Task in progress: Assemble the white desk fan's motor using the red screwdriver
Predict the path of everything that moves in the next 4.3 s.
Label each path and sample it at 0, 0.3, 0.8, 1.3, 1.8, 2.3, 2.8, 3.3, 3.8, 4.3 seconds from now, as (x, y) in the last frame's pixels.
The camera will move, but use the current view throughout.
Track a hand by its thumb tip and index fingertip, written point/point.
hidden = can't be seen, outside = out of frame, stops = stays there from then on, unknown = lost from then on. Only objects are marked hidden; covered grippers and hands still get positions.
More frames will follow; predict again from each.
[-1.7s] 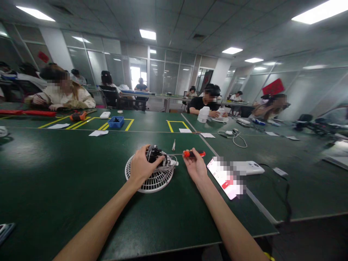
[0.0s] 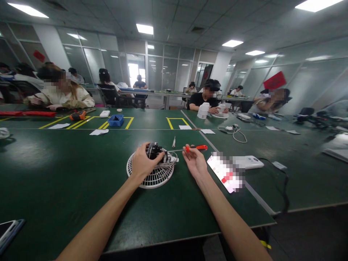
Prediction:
right hand: (188, 146)/(192, 146) (185, 144)/(189, 149) (185, 146)/(191, 146) (186, 148)/(191, 147) (188, 144)/(191, 148) (194, 143)/(191, 148) (190, 145)/(191, 148) (186, 147)/(190, 148) (187, 146)/(188, 149) (189, 143)/(191, 148)

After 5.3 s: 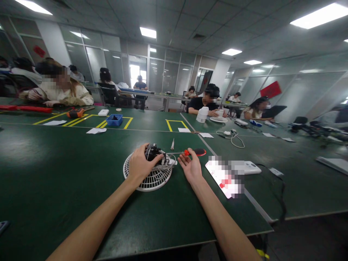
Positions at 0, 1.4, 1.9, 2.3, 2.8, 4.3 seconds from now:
red and black screwdriver: (190, 153) (188, 152) (191, 155) (189, 156) (191, 154) (183, 154)
right hand: (187, 149)/(189, 151) (186, 152)/(189, 150) (187, 155)/(190, 147) (183, 149)/(187, 151) (186, 153)/(189, 154) (181, 157)/(182, 149)

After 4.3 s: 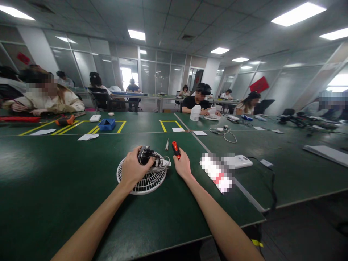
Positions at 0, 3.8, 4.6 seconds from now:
white fan grille with motor: (143, 171) (32, 185) (32, 185)
right hand: (175, 156)/(177, 148) (171, 161)/(170, 158) (167, 162)/(165, 156)

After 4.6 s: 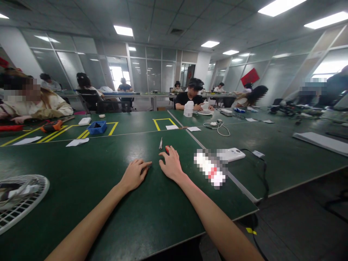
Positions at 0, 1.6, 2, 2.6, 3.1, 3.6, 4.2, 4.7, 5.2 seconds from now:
white fan grille with motor: (14, 199) (70, 178) (128, 166) (141, 163) stops
left hand: (147, 168)/(152, 164) (80, 162)/(53, 151) (136, 164)/(127, 144) (144, 166)/(137, 145) (140, 165)/(136, 145) (145, 168)/(146, 155) (142, 167)/(144, 163) (139, 166)/(143, 166) (136, 161)/(136, 161)
right hand: (161, 161)/(159, 155) (161, 164)/(154, 152) (167, 165)/(161, 150) (165, 163)/(156, 155) (167, 158)/(159, 157) (153, 166)/(143, 161) (142, 172)/(139, 172) (139, 173)/(137, 172) (147, 165)/(142, 161)

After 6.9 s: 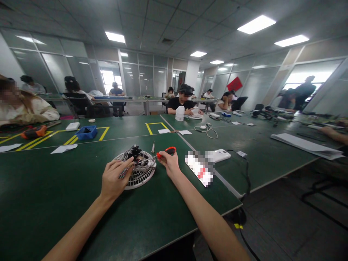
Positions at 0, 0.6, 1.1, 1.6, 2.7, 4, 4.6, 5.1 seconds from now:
red and black screwdriver: (164, 154) (158, 155) (155, 154) (157, 154) (164, 154) stops
left hand: (132, 167)/(134, 158) (132, 166)/(133, 156) (133, 165)/(128, 153) (136, 168)/(133, 156) (132, 162)/(123, 159) (132, 163)/(123, 159) (134, 163)/(123, 160) (139, 154)/(126, 147)
right hand: (160, 152)/(168, 150) (158, 152)/(166, 152) (158, 152)/(166, 148) (161, 148)/(167, 149) (166, 147)/(173, 151) (169, 148)/(172, 152) (168, 150)/(172, 151) (171, 151)/(174, 152)

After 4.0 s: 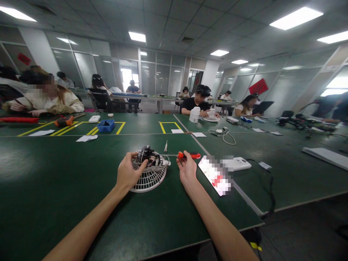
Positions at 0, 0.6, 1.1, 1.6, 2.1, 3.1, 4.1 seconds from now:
left hand: (146, 160)/(137, 155) (147, 160)/(138, 155) (154, 152)/(141, 143) (154, 154)/(147, 146) stops

